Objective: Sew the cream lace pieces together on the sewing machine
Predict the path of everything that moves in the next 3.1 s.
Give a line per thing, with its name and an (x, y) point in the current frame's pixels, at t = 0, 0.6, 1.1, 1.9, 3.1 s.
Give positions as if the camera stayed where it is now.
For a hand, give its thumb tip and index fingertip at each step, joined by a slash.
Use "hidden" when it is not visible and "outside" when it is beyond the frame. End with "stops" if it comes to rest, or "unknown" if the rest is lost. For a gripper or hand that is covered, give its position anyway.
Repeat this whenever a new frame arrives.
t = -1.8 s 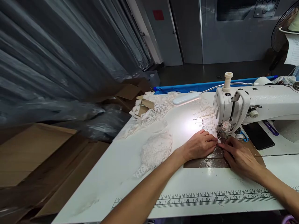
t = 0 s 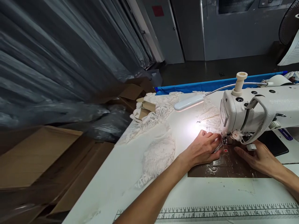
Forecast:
cream lace piece: (214, 129) (211, 132) (210, 138) (211, 151) (209, 148)
left hand: (223, 150)/(219, 143) (223, 149)/(218, 142) (214, 132)/(213, 136) (218, 138)/(215, 137) (212, 140)/(207, 147)
right hand: (237, 146)/(241, 148) (242, 145)/(239, 137) (243, 144)/(238, 140) (243, 145)/(235, 139) (246, 149)/(243, 155)

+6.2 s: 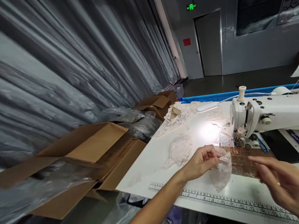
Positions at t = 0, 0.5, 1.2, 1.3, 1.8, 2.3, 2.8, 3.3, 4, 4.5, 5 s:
cream lace piece: (221, 169) (225, 171) (229, 167) (230, 167) (231, 166) (223, 158) (223, 153) (225, 151) (225, 149) stops
left hand: (224, 160)/(214, 163) (217, 154)/(215, 147) (236, 155)/(236, 156) (236, 153)/(236, 157) (233, 152)/(228, 155) (229, 140)/(227, 140) (228, 139)/(228, 141) (235, 160)/(233, 158) (231, 158)/(230, 159) (233, 158)/(234, 161) (232, 153)/(234, 155)

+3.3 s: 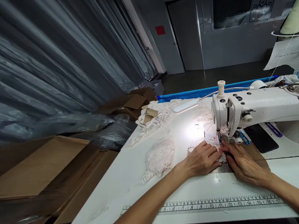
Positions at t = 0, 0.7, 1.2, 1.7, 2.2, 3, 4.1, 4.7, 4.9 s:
left hand: (221, 160)/(219, 157) (217, 158)/(216, 158) (219, 158)/(220, 160) (217, 153)/(220, 155) (221, 159)/(222, 163) (222, 163)/(217, 157) (220, 157)/(220, 149) (219, 153)/(220, 147) (218, 153)/(221, 146)
right hand: (228, 157)/(219, 143) (227, 154)/(217, 149) (232, 152)/(221, 149) (229, 155)/(219, 150) (229, 153)/(220, 148) (232, 161)/(220, 161) (231, 161)/(219, 160) (232, 155)/(222, 154) (232, 154)/(224, 153)

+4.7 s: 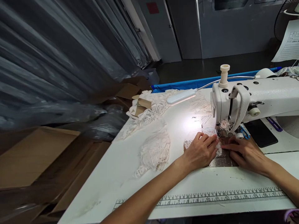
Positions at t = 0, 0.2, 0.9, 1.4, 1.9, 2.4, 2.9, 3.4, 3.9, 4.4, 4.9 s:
cream lace piece: (207, 141) (208, 141) (209, 139) (210, 140) (210, 138) (210, 138) (210, 138) (210, 138) (210, 137) stops
left hand: (218, 148)/(219, 141) (217, 148)/(219, 141) (217, 147)/(221, 141) (216, 143)/(220, 138) (214, 143)/(219, 138) (214, 143)/(220, 139) (214, 143)/(219, 138) (214, 143)/(220, 138) (214, 143)/(219, 138) (215, 144)/(219, 139) (215, 145)/(218, 139)

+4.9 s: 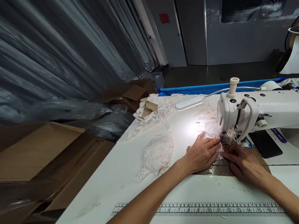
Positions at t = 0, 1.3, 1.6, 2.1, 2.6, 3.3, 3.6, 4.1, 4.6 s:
cream lace piece: (212, 142) (210, 136) stops
blue thread snips: (249, 142) (249, 142) (249, 142) (249, 142) (249, 142) (249, 142) (249, 142) (249, 142) (244, 138)
left hand: (218, 153)/(221, 146) (218, 148)/(220, 142) (216, 151)/(218, 153) (216, 147)/(218, 151) (217, 146)/(219, 149) (220, 148)/(221, 150) stops
right hand: (232, 160)/(220, 154) (233, 153)/(223, 145) (235, 151)/(229, 150) (232, 154)/(224, 150) (231, 157)/(221, 151) (235, 151)/(229, 155) (233, 154)/(224, 148) (230, 156)/(220, 150) (241, 143)/(235, 143)

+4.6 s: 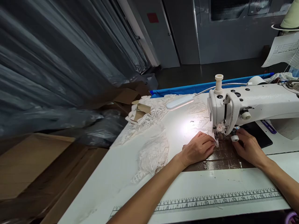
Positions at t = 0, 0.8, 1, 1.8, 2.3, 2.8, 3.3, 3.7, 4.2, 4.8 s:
blue thread snips: (237, 132) (232, 144) (226, 140) (217, 139) (216, 139) (218, 140) (236, 144) (235, 136) (243, 139) (243, 139)
left hand: (215, 144)/(215, 147) (216, 142)/(214, 140) (215, 140)/(211, 136) (212, 140)/(211, 133) (212, 140)/(211, 133) (213, 140)/(211, 133) (210, 148)/(213, 146) (213, 145)/(213, 148) (214, 146)/(215, 148) (212, 150)/(214, 149)
right hand: (234, 137)/(228, 137) (236, 146)/(240, 153) (226, 140)/(229, 146) (217, 139)/(221, 140) (215, 140)/(220, 139) (217, 140)/(220, 140) (233, 143)/(236, 142) (229, 141)/(228, 144) (224, 151)/(215, 148) (223, 149)/(215, 145)

